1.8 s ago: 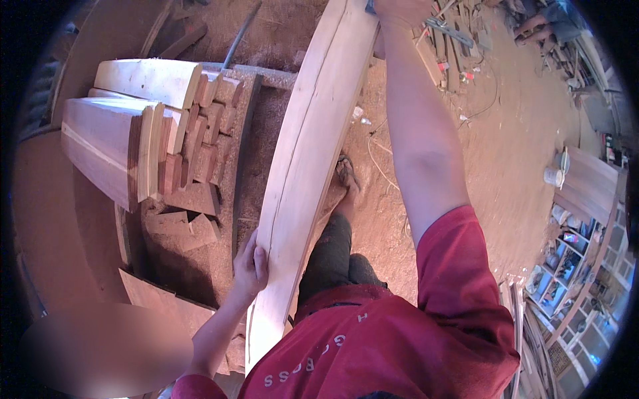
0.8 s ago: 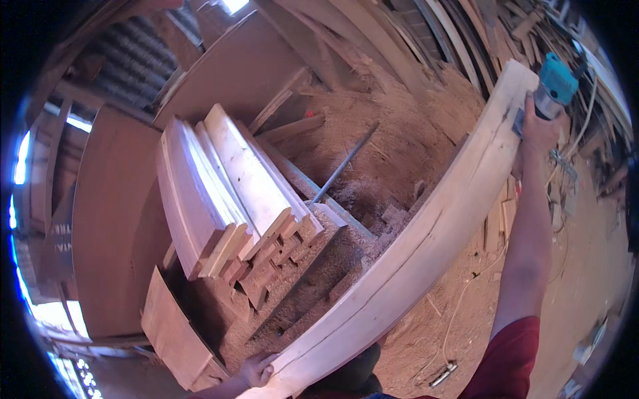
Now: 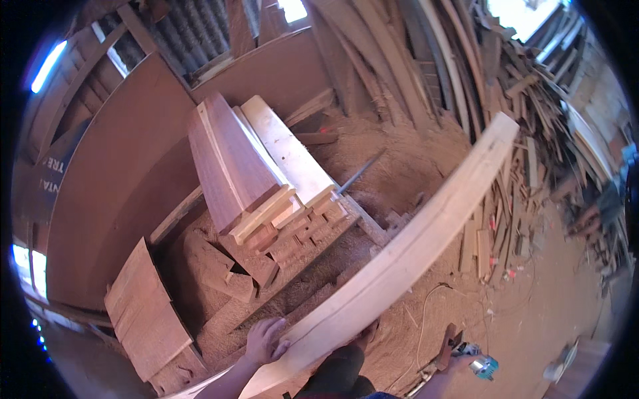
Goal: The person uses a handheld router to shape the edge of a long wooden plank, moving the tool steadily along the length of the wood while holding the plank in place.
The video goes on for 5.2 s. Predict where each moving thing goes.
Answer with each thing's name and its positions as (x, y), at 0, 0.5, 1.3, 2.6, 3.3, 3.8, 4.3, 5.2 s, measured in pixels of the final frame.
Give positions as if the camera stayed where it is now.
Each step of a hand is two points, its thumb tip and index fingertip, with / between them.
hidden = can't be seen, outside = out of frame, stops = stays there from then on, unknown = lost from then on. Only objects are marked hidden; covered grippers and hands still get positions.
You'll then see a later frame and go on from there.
teal handheld router: (477, 363) outside outside outside outside (235, 398) (240, 392) (306, 364)
long pale wooden plank: (404, 259) (333, 299) (313, 334) (272, 364) (277, 359) (275, 363) (282, 353) (274, 357)
left hand: (288, 344)/(282, 321) outside/(198, 377) (241, 397)/(230, 365) (230, 367)/(240, 358) (232, 365)/(244, 358) (227, 369)/(238, 361) (223, 368)/(233, 363) (223, 369)/(232, 360)
right hand: (486, 356)/(482, 350) outside/(460, 383) outside outside (210, 393)/outside (219, 389)/outside (225, 384)/outside (283, 356)/(315, 371)

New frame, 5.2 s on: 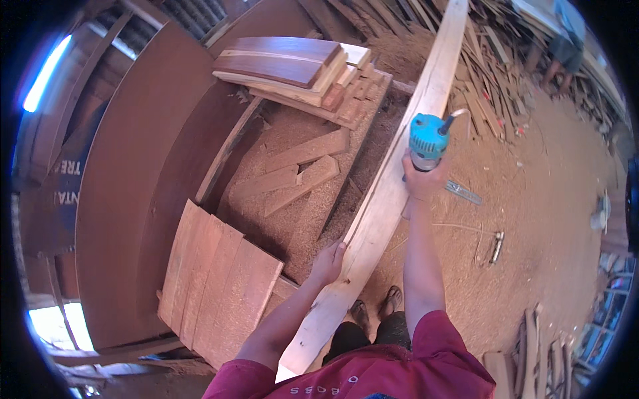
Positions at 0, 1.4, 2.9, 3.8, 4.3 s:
teal handheld router: (427, 143) (390, 251) (375, 249) (425, 170) (436, 133)
long pale wooden plank: (387, 195) (391, 194) hidden (379, 221) (382, 215)
left hand: (341, 245)/(344, 237) (351, 238)/(355, 229) unknown
right hand: (404, 153)/(437, 145) (364, 257)/(406, 252) (352, 254)/(391, 246) (397, 178)/(430, 176) (411, 142)/(445, 139)

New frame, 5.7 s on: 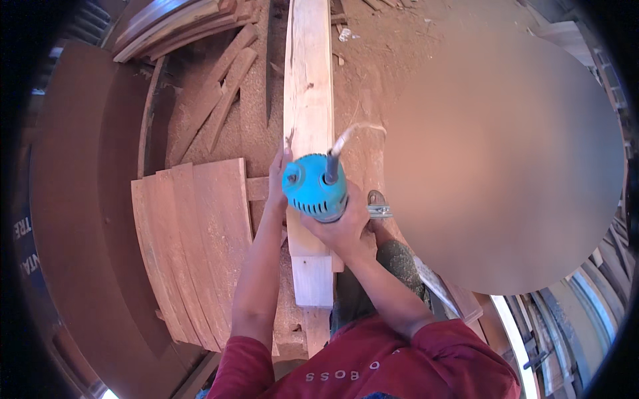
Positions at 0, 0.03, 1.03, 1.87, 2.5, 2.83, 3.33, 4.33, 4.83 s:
teal handheld router: (316, 188) (327, 200) (348, 95) (354, 185) (339, 295) (340, 291) (342, 283) (354, 259) (366, 234)
long pale wooden plank: (310, 110) (319, 115) (320, 180) (321, 188) (322, 200) (321, 200) (319, 199) (317, 196) (314, 200)
right hand: (311, 209)/(346, 179) (312, 215)/(347, 185) (313, 118)/(346, 94) (318, 212)/(349, 183) (311, 282)/(348, 268) (314, 279)/(349, 262) (315, 269)/(346, 253) (343, 240)/(353, 223) (342, 216)/(348, 199)

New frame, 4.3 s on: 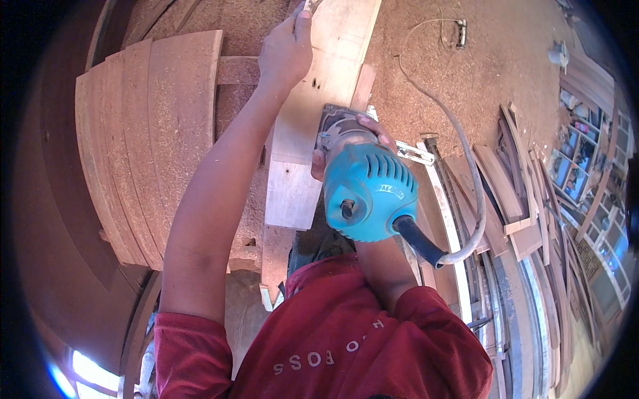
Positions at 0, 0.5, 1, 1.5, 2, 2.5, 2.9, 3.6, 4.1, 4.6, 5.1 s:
teal handheld router: (364, 182) (381, 151) (397, 112) (413, 71) (423, 34) (427, 6) outside outside outside hidden hidden
long pale wooden plank: (321, 85) (315, 89) (312, 93) (316, 91) (319, 86) (324, 81) (326, 73) (325, 49) (316, 34) (319, 7) outside
left hand: (306, 5)/outside (306, 4)/outside (308, 4)/outside (307, 6)/(303, 5) (307, 9)/(302, 3) (305, 15)/(304, 5) (306, 16)/(303, 8) (295, 21)/(289, 19) (288, 30)/(286, 37) (286, 28)/(285, 26) (282, 34)/(281, 35)
right hand: (350, 152)/(375, 134) (354, 120)/(364, 99) (337, 88)/(357, 69) (333, 61)/(360, 44) (346, 22)/(401, 9) (353, 2)/outside outside outside outside unknown

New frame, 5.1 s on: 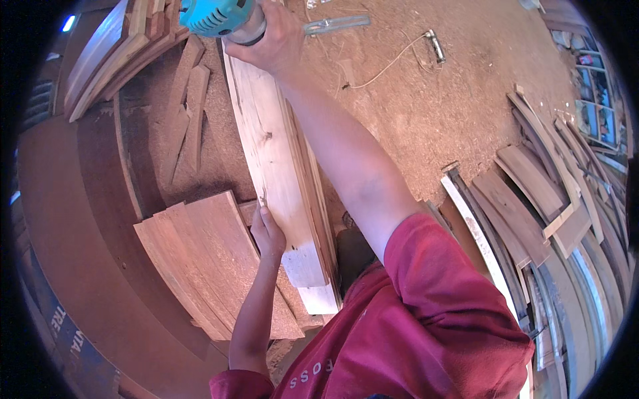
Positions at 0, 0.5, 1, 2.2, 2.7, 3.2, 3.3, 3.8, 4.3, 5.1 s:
teal handheld router: (224, 17) (244, 8) outside outside outside outside outside outside hidden hidden
long pale wooden plank: (272, 155) (273, 146) (275, 118) (252, 31) (242, 42) outside (249, 49) outside outside outside
left hand: (263, 208)/(266, 197) (265, 209)/(269, 197) (269, 214)/(269, 202) (198, 13)/(202, 11) outside outside outside outside outside outside
right hand: (226, 43)/(257, 0) (223, 10)/outside outside outside outside outside outside outside unknown

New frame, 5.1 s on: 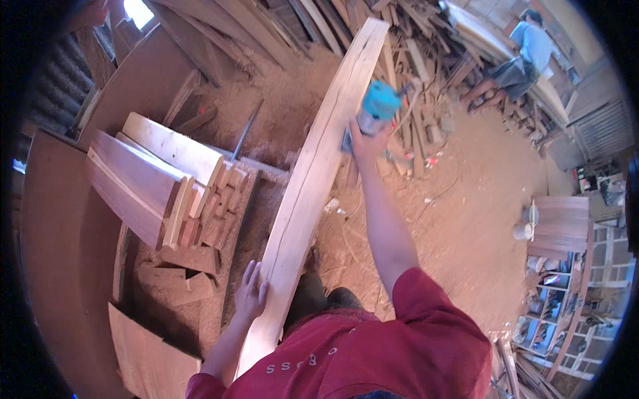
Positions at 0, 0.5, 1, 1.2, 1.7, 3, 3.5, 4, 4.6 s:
teal handheld router: (376, 109) (464, 274) (460, 275) (473, 258) (461, 241) (424, 240) (376, 259) (348, 271) (341, 304)
long pale wooden plank: (312, 185) (303, 200) (365, 215) (398, 214) (396, 246) outside outside outside outside
left hand: (268, 282)/(258, 262) (308, 260)/(282, 227) (359, 304)/(343, 265) (392, 305)/(376, 268) (409, 326)/(383, 295) outside outside outside outside
right hand: (360, 119)/(386, 115) (470, 250)/(457, 244) (447, 239)/(447, 250) (461, 229)/(458, 234) (467, 228)/(443, 217) (435, 227)/(413, 233) (350, 257)/(342, 265) (316, 271)/(319, 274) (315, 306)/(320, 299)

